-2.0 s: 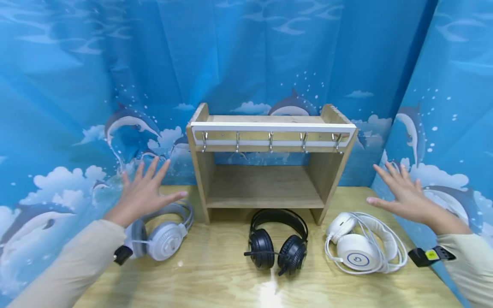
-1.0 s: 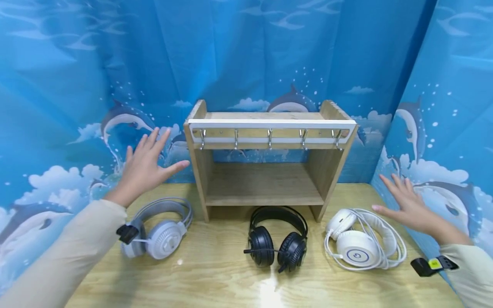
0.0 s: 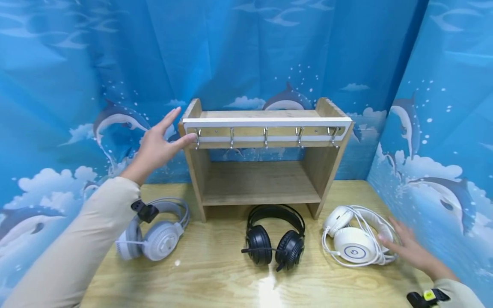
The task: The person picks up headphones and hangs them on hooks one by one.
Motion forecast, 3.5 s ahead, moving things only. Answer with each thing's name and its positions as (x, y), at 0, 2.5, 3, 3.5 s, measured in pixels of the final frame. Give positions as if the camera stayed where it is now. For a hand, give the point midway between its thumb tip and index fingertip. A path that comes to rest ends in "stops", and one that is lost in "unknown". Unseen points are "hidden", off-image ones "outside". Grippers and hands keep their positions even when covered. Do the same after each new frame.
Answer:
right hand: (387, 226) (386, 260) (393, 248) (399, 253)

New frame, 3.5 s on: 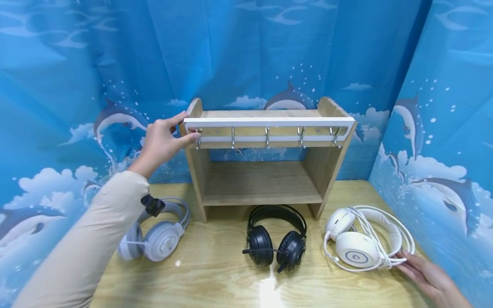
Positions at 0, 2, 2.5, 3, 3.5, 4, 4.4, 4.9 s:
white headphones with wrapped cable: (367, 238) hidden hidden (352, 194) (344, 186) (339, 185) stops

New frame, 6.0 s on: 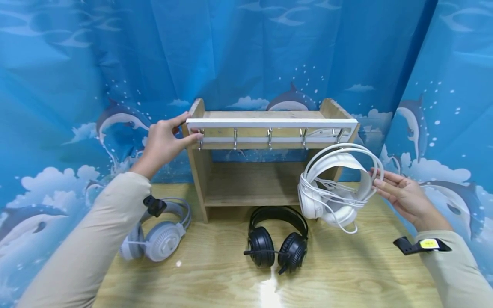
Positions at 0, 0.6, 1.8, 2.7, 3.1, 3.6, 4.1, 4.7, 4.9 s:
black headset with microphone: (277, 240) (277, 240) (277, 240) (277, 240) (277, 240) (277, 240) (276, 239) (269, 242) (265, 243)
right hand: (374, 176) (379, 182) (369, 231) (325, 250) (315, 249) (307, 245) (303, 241) (295, 243) (291, 244)

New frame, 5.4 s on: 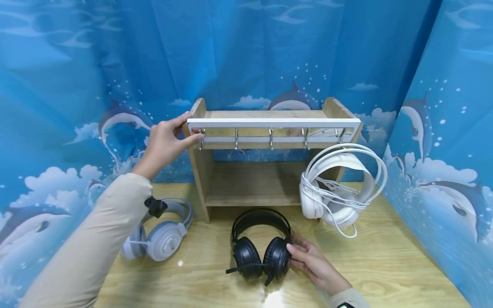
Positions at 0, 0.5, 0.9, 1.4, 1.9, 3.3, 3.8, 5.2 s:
black headset with microphone: (261, 246) (261, 245) (259, 247) (257, 249) (260, 250) (263, 247) (263, 234) (275, 193)
right hand: (290, 241) (287, 240) (287, 241) (285, 243) (286, 246) (293, 242) (294, 229) (310, 190)

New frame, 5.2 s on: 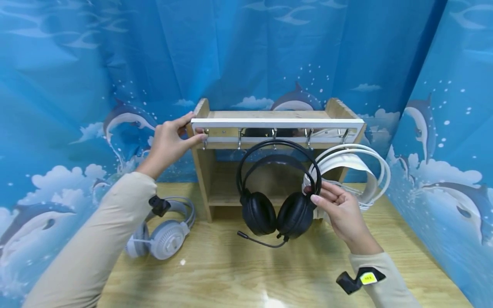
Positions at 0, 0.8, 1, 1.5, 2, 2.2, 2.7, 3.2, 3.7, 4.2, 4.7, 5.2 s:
black headset with microphone: (278, 192) (275, 190) (275, 190) (274, 190) (273, 190) (274, 190) (271, 185) stops
right hand: (312, 190) (307, 188) (306, 189) (304, 190) (305, 187) (306, 187) (306, 183) (301, 181) (292, 167) (280, 167) (276, 166) (276, 165)

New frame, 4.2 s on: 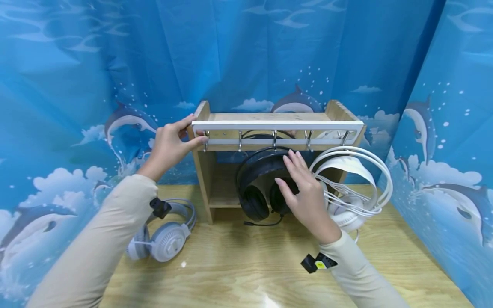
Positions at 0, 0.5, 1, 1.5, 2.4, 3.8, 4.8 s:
right hand: (281, 169) (276, 168) (276, 166) (277, 167) (308, 153) (351, 123) (349, 125)

